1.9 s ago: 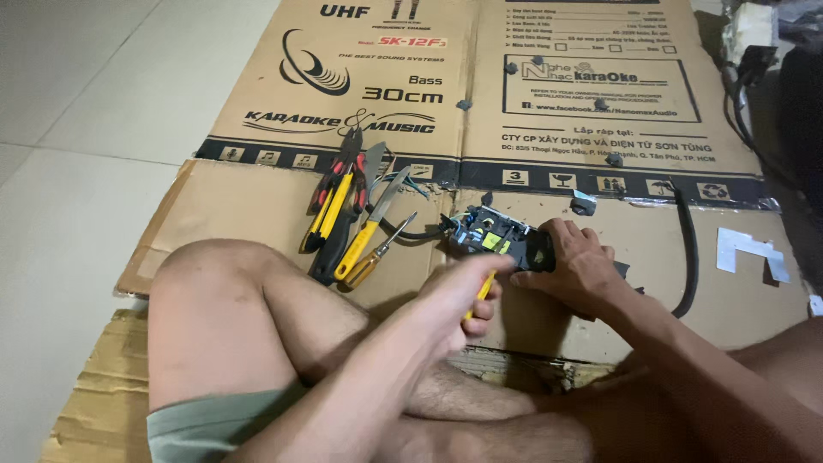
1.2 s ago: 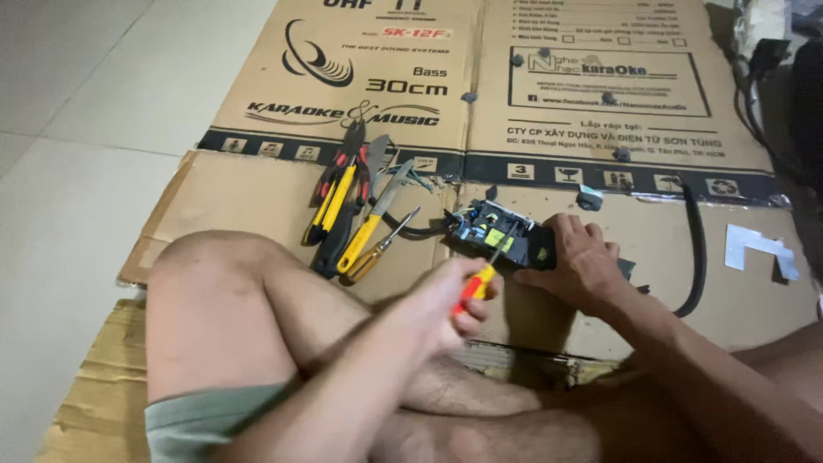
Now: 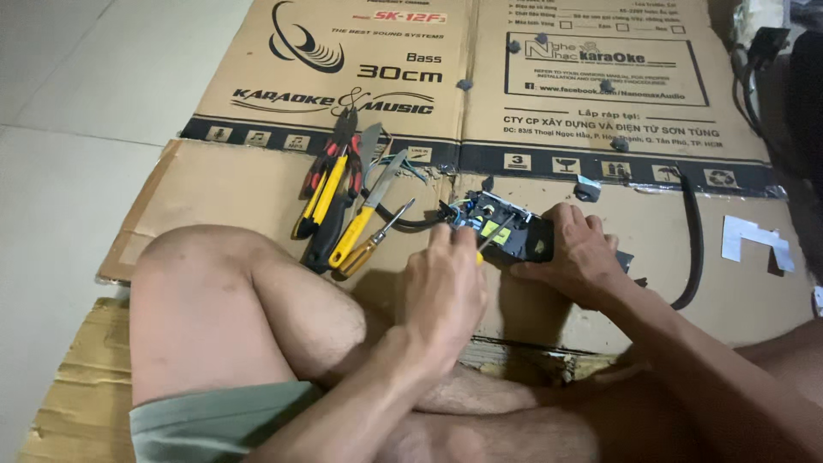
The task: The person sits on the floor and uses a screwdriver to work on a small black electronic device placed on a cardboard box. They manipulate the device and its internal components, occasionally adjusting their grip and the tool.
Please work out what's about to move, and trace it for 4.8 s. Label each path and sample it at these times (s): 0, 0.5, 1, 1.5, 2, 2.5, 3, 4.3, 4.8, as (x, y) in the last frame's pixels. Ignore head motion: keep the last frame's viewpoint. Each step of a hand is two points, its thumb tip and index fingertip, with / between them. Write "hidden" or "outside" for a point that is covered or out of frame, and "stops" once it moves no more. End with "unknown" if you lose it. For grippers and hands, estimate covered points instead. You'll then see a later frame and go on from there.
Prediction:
yellow and red screwdriver: (477, 257) (488, 279) (474, 270) (473, 267) (477, 267) (489, 259) (474, 264) (464, 252) (477, 255)
left hand: (467, 272)/(467, 248) (495, 263)/(494, 274) (468, 262)/(482, 268) (471, 258)/(483, 267) (473, 290)/(462, 283) (513, 280)/(475, 268) (469, 260)/(475, 282) (464, 273)/(446, 269) (502, 266)/(470, 271)
right hand: (514, 269)/(548, 224) (514, 268)/(549, 222) (512, 268)/(548, 224) (493, 255)/(479, 287) (485, 243)/(479, 265) (548, 238)/(558, 201) (520, 275)/(547, 225) stops

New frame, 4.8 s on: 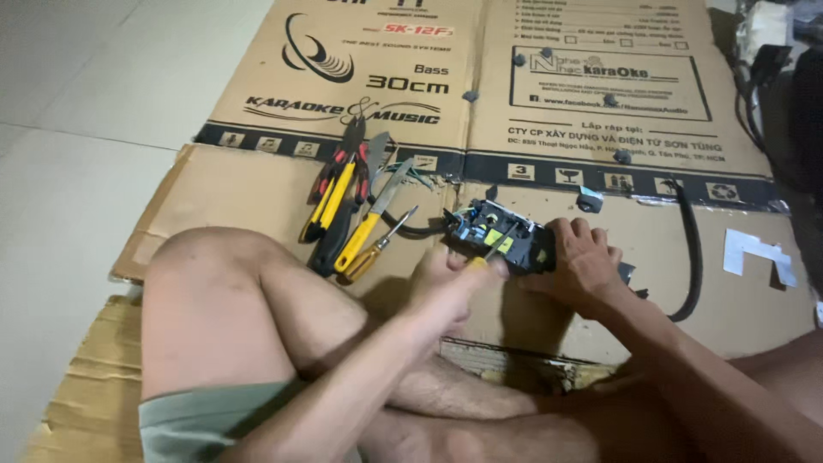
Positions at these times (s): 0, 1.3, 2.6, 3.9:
left hand: (502, 274)/(471, 279) (467, 266)/(474, 280) (457, 261)/(461, 278) (463, 301)/(462, 263)

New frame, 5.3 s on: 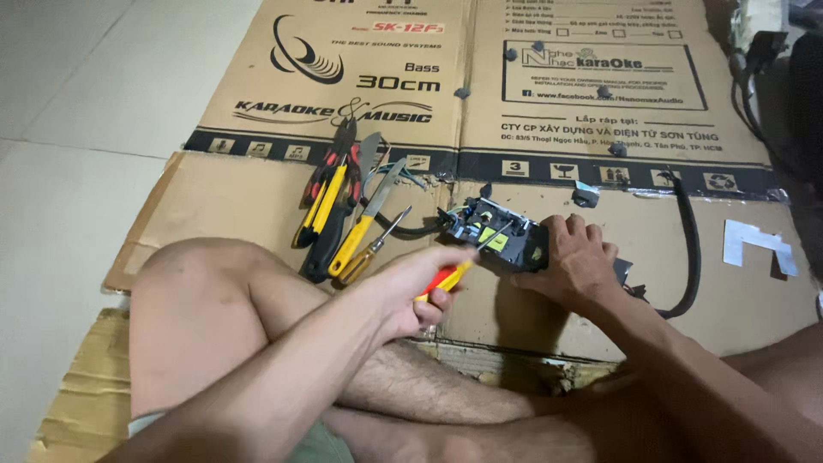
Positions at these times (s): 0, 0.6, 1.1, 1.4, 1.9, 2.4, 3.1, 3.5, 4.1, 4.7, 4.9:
left hand: (471, 252)/(463, 272) (422, 249)/(435, 282) (450, 271)/(454, 286) (476, 298)/(441, 278) (434, 255)/(447, 276) (443, 281)/(438, 265) (474, 288)/(441, 273) (446, 263)/(453, 275) (447, 276)/(435, 258) (440, 294)/(443, 262) (449, 284)/(445, 273)
right hand: (519, 281)/(546, 230) (495, 279)/(541, 236) (492, 277)/(520, 221) (490, 277)/(526, 224) (491, 279)/(525, 232) (488, 278)/(522, 223) stops

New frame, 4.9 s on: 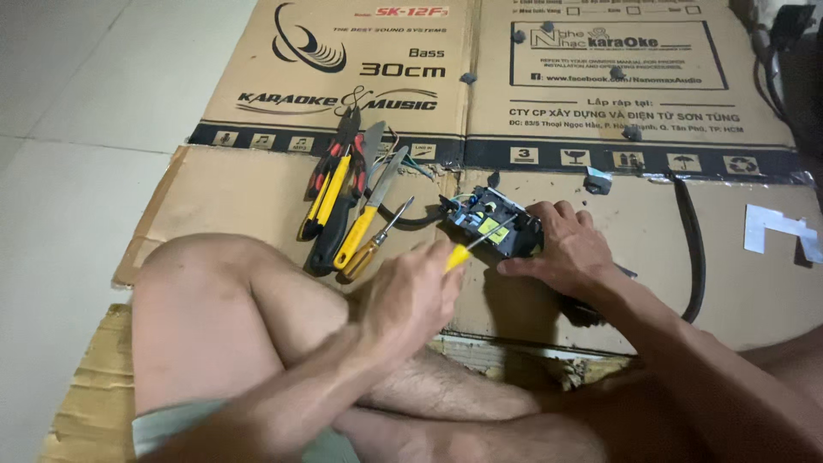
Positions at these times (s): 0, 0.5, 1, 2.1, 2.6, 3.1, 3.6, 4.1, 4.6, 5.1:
left hand: (456, 277)/(451, 266) (468, 289)/(445, 254) (445, 254)/(460, 272) (454, 265)/(457, 282) (444, 266)/(446, 247) (444, 278)/(451, 247) (481, 256)/(464, 276) (461, 260)/(470, 277) (464, 275)/(450, 266) (445, 269)/(450, 240)

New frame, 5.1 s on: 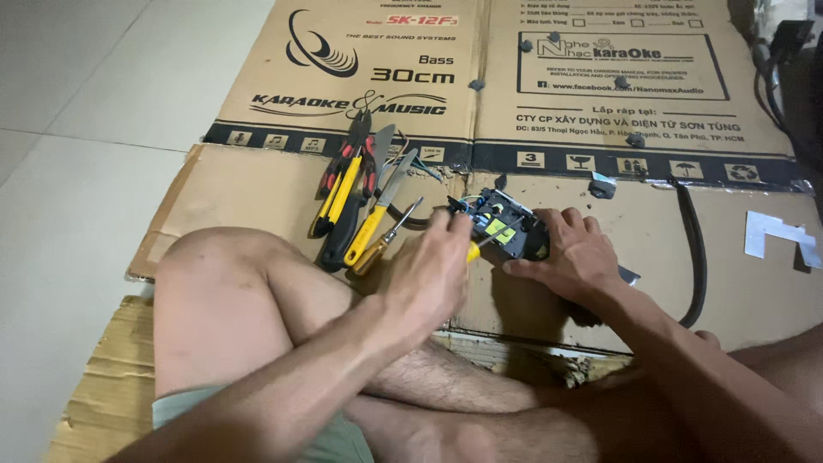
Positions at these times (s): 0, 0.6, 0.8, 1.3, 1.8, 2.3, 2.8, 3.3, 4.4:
yellow and red screwdriver: (471, 252) (479, 252) (477, 248) (475, 251) (475, 259) (471, 255) (465, 248) (470, 257) (446, 251)
left hand: (456, 267)/(461, 240) (493, 271)/(471, 266) (477, 267)/(465, 278) (474, 257)/(464, 287) (471, 277)/(458, 262) (469, 270)/(453, 268) (456, 258)/(450, 275) (470, 247)/(463, 265) (443, 252)/(436, 271)
right hand: (505, 263)/(539, 214) (506, 259)/(537, 209) (501, 261)/(533, 210) (502, 260)/(533, 210) (502, 259)/(535, 210) (503, 259)/(533, 212) (498, 259)/(534, 210) (507, 259)/(522, 217) (510, 257)/(521, 220)

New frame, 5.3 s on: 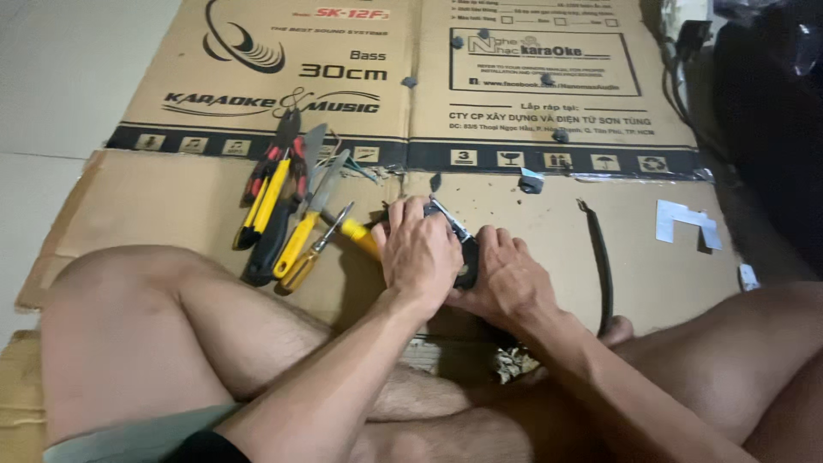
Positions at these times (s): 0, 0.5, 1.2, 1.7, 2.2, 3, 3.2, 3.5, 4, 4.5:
yellow and red screwdriver: (359, 235) (359, 235) (327, 257) (309, 246) (288, 255) (369, 289) (371, 287) (373, 283) (366, 290) (366, 304)
opened black power adapter with cables: (475, 264) (473, 265) (471, 257) (467, 247) (442, 252) (483, 246) (482, 245) (483, 245) (476, 254) (476, 253)
left hand: (446, 242)/(442, 239) (449, 237)/(441, 238) (352, 256)/(314, 247) (331, 250)/(337, 245) (340, 259)/(351, 261) (400, 301)/(398, 291) (404, 293)/(400, 292) (407, 291)/(402, 297) (401, 295)/(392, 304) (394, 260)/(403, 288)
right hand: (444, 298)/(481, 250) (449, 300)/(479, 253) (453, 292)/(485, 247) (441, 276)/(482, 227) (416, 282)/(442, 224) (460, 273)/(474, 215) (461, 274)/(471, 216) (462, 273)/(473, 219) (447, 283)/(468, 225) (438, 283)/(468, 224)

